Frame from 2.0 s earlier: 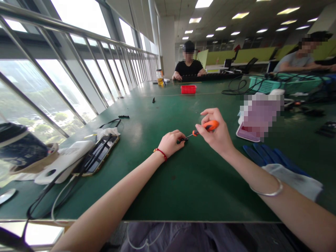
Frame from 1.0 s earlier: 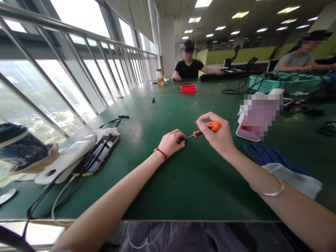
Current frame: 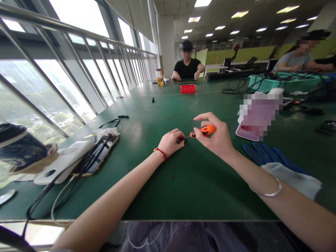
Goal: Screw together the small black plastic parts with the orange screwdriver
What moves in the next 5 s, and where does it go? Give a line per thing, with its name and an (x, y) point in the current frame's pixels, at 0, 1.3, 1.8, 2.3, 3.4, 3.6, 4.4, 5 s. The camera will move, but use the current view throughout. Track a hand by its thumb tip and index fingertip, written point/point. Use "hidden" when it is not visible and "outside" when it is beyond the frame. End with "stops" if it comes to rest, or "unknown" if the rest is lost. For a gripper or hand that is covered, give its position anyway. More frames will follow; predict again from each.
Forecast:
orange and black screwdriver: (201, 132) (199, 125) (200, 124) (200, 124) (192, 134) (193, 135) (191, 137) (192, 138)
right hand: (194, 130)/(195, 122) (195, 130)/(197, 114) (195, 130)/(204, 104) (195, 129)/(199, 113) (188, 140)/(187, 136) (188, 139)/(187, 137) (189, 141)/(186, 140) (188, 142)/(187, 141)

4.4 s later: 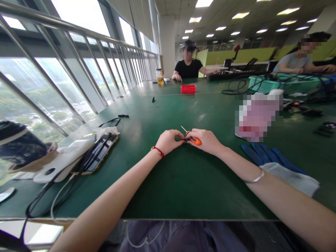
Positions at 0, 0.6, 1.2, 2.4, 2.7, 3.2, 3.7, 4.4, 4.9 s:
orange and black screwdriver: (192, 137) (192, 138) (193, 137) (204, 126) (202, 128) stops
small black plastic part: (186, 140) (186, 141) (186, 139) (186, 141) (175, 132) (132, 131) (130, 131) stops
left hand: (184, 142)/(184, 141) (183, 142)/(185, 140) (183, 140)/(184, 140) (186, 144)/(186, 144) (175, 135)/(176, 134) (134, 130)/(129, 130) (130, 128)/(125, 129) stops
right hand: (189, 142)/(186, 140) (189, 142)/(187, 141) (189, 142)/(188, 140) (199, 128)/(198, 128) (198, 130)/(197, 131) (198, 132)/(196, 132) stops

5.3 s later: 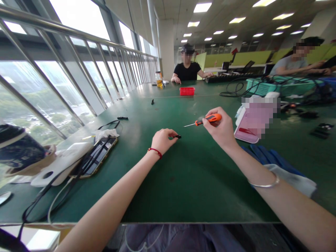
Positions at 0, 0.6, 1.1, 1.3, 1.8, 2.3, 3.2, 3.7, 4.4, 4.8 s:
orange and black screwdriver: (204, 121) (204, 128) (204, 130) (204, 130) (204, 129) (201, 129) (200, 126) (202, 130) (201, 126) (202, 126)
small black plastic part: (176, 137) (182, 141) (181, 141) (182, 141) (181, 141) (180, 140) stops
left hand: (176, 138)/(177, 137) (183, 142)/(185, 142) (183, 143)/(185, 141) (183, 141)/(185, 141) (182, 143)/(184, 142) (180, 142)/(183, 140) stops
right hand: (204, 121)/(208, 119) (200, 124)/(205, 127) (199, 121)/(203, 129) (201, 122)/(203, 129) (201, 123)/(203, 127) (198, 124)/(201, 123) (197, 128)/(201, 118) (198, 122)/(202, 123) (199, 124)/(202, 118) (200, 122)/(203, 118)

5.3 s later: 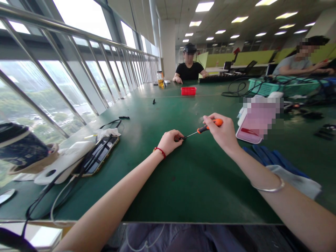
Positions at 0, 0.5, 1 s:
right hand: (205, 118)/(206, 125) (204, 124)/(206, 118) (206, 118)/(208, 122)

